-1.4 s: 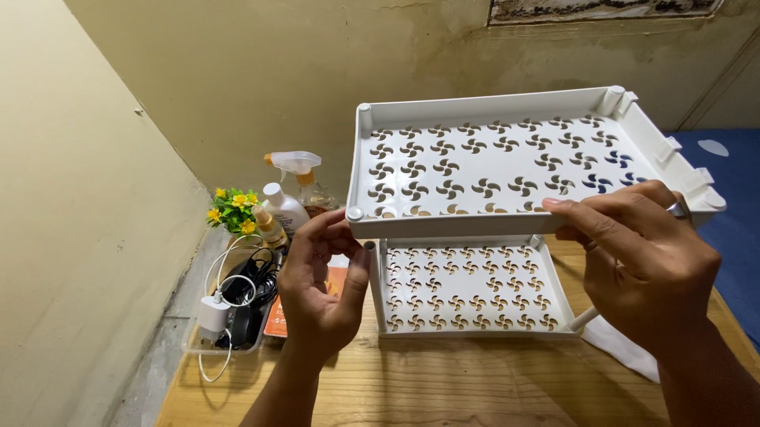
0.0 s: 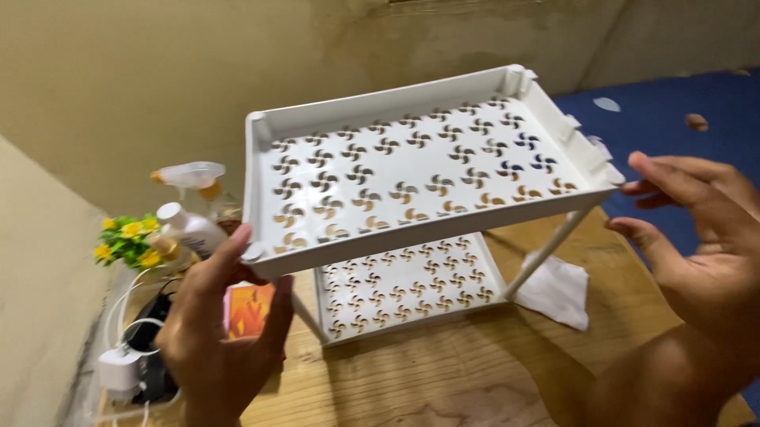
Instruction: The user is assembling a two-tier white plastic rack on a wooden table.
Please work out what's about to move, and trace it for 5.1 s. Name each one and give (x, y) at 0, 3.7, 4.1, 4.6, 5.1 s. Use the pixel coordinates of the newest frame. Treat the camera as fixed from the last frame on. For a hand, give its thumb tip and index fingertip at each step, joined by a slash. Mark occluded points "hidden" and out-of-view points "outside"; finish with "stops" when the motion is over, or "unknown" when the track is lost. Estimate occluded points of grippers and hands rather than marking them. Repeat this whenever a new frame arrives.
white perforated plastic tray: (416, 172) (432, 167) (418, 170) (412, 174) (417, 170)
left hand: (286, 277)/(240, 231) (301, 289)/(242, 240) (201, 237)/(218, 213) (243, 128)/(266, 141) (246, 127)/(261, 148)
right hand: (606, 216)/(636, 163) (589, 221)/(598, 174) (572, 216)/(577, 176) (569, 213)/(575, 174) (582, 209)/(589, 169)

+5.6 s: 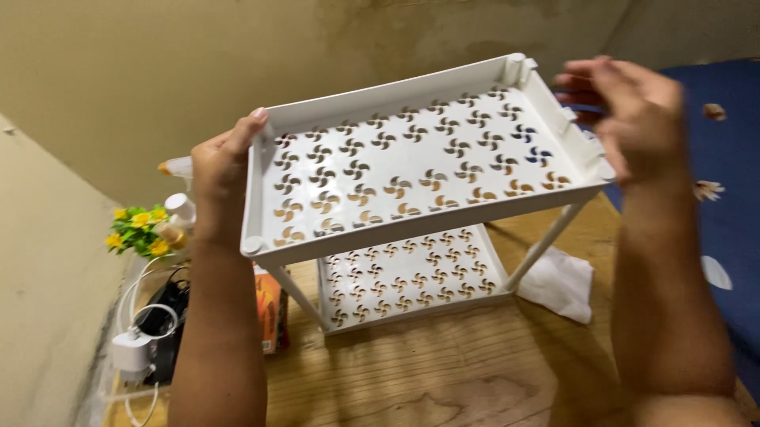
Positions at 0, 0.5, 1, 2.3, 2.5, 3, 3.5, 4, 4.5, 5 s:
left hand: (256, 115)/(273, 134) (255, 118)/(269, 138) (255, 117)/(271, 139) (251, 116)/(263, 144) (250, 117)/(261, 144) (250, 116)/(263, 140) (249, 117)/(264, 141) (250, 115)/(264, 142) (245, 115)/(263, 138) (218, 112)/(247, 116)
right hand: (603, 60)/(573, 68) (540, 60)/(522, 88) (530, 62)/(525, 86) (602, 191)/(576, 133) (621, 180)/(583, 130) (621, 196)/(602, 147) (555, 34)/(542, 40) (518, 62)/(520, 95) (522, 61)/(494, 95) (554, 50)/(520, 67)

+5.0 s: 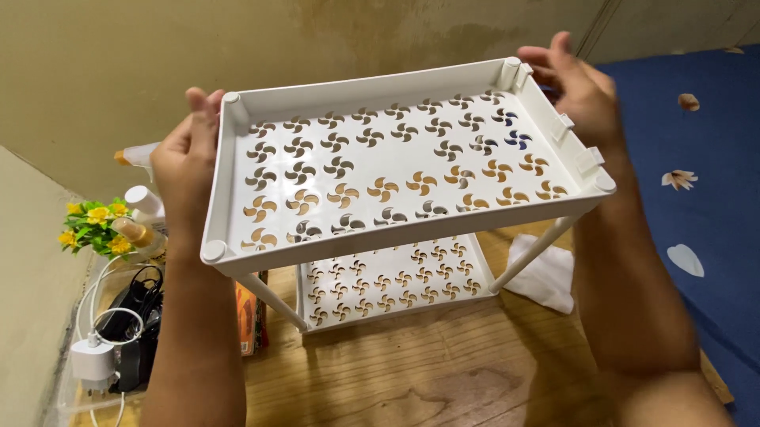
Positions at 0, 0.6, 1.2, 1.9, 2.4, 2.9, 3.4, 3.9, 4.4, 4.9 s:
white perforated plastic tray: (392, 164) (408, 171) (412, 177) (411, 164) (402, 181) (394, 175) (376, 182) (365, 168) (408, 124) (503, 78)
white rack base with legs: (392, 280) (392, 280) (392, 280) (392, 280) (392, 280) (392, 280) (393, 286) (395, 273) (414, 241) (459, 209)
left hand: (195, 97)/(228, 103) (177, 285)/(209, 248) (235, 294)/(227, 265) (184, 121)/(197, 112) (232, 135)/(243, 102) (224, 133)/(229, 100) (276, 305)/(279, 290) (275, 302)/(295, 276) (275, 304)/(290, 277) (287, 299)/(297, 277)
right hand: (556, 46)/(519, 62) (659, 212)/(610, 201) (652, 232)/(605, 226) (595, 63)/(569, 49) (541, 88)/(523, 67) (578, 111)/(543, 91) (493, 304)/(481, 263) (490, 276)/(484, 270) (515, 254)/(514, 242) (565, 236)/(562, 225)

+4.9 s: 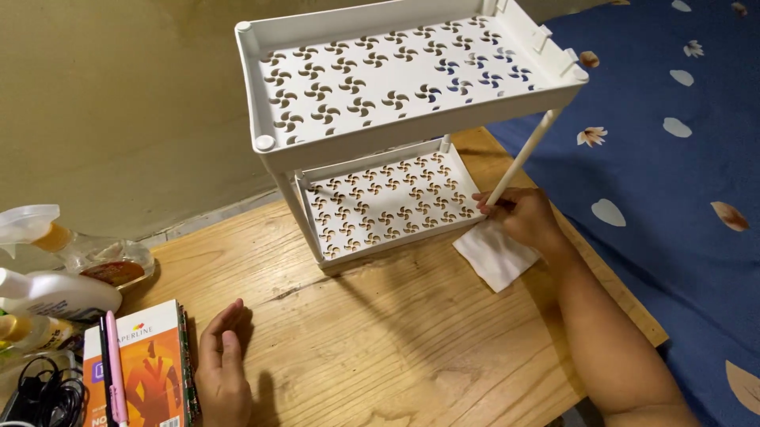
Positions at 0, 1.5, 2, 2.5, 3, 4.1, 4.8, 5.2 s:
white perforated plastic tray: (398, 77) (482, 46) (527, 40) (500, 59) (385, 95) stops
white rack base with legs: (386, 204) (446, 175) (473, 165) (463, 171) (442, 189) stops
white cloth: (495, 254) (495, 254) (495, 254) (495, 254) (459, 263) (442, 270) stops
pink and black pens: (113, 368) (113, 368) (113, 368) (113, 368) (113, 368) (150, 332) (185, 332) (206, 328)
left hand: (227, 332)/(235, 307) (266, 318)/(256, 299) (268, 318)/(257, 299) (268, 319)/(256, 299) (252, 346)/(243, 325) (185, 359)/(174, 339) (203, 366)/(197, 330) (227, 351)/(221, 345)
right hand: (482, 209)/(477, 199) (449, 217)/(442, 208) (453, 198)/(452, 194) (441, 207)/(449, 189) (437, 251)/(446, 246) stops

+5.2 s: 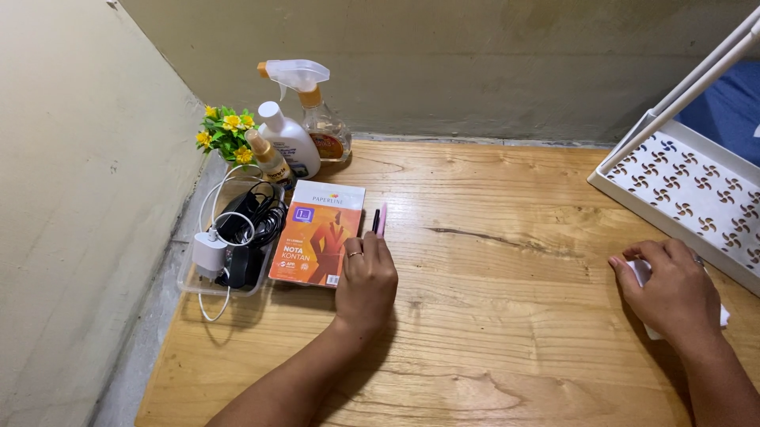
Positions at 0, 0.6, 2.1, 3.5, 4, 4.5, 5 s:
white cloth: (665, 297) (666, 297) (663, 272) (510, 247) (517, 245) (510, 244) (480, 250)
orange receipt notepad: (317, 234) (317, 234) (471, 275) (487, 286) (492, 281) stops
pink and black pens: (379, 225) (386, 247) stops
left hand: (375, 252)/(372, 244) (378, 253)/(359, 212) (510, 325)/(493, 285) (462, 339)/(457, 275) (465, 335)/(458, 270) (462, 330)/(440, 233) (460, 333)/(435, 227)
right hand: (614, 264)/(633, 258) (615, 267)/(634, 257) (614, 263)/(629, 250) (487, 277)/(478, 241) (498, 277)/(488, 236) (494, 274)/(483, 235) (468, 271)/(454, 235)

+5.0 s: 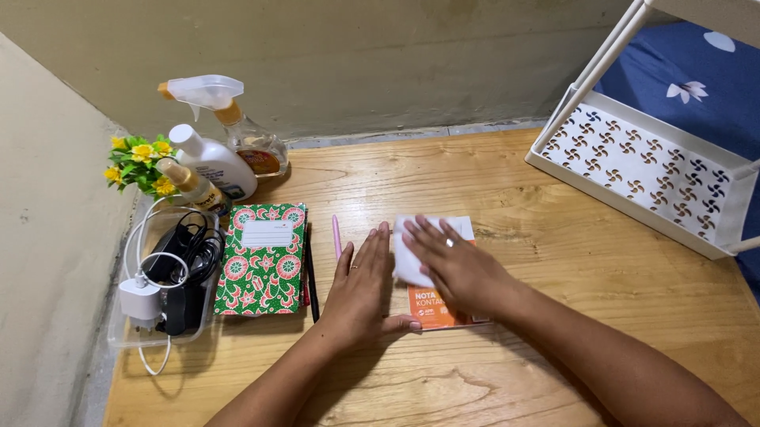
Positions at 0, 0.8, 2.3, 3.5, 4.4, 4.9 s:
white cloth: (422, 251) (425, 230) (463, 257) (454, 254) (433, 299) (435, 298)
left hand: (421, 333)/(382, 229) (422, 334)/(384, 233) (417, 329)/(402, 248) (414, 330)/(403, 249) (408, 325)/(403, 245) (427, 324)/(401, 244)
right hand: (422, 269)/(403, 234) (422, 249)/(411, 213) (462, 279)/(450, 241) (456, 276)/(438, 241) (437, 314)/(414, 282) (433, 321)/(415, 282)

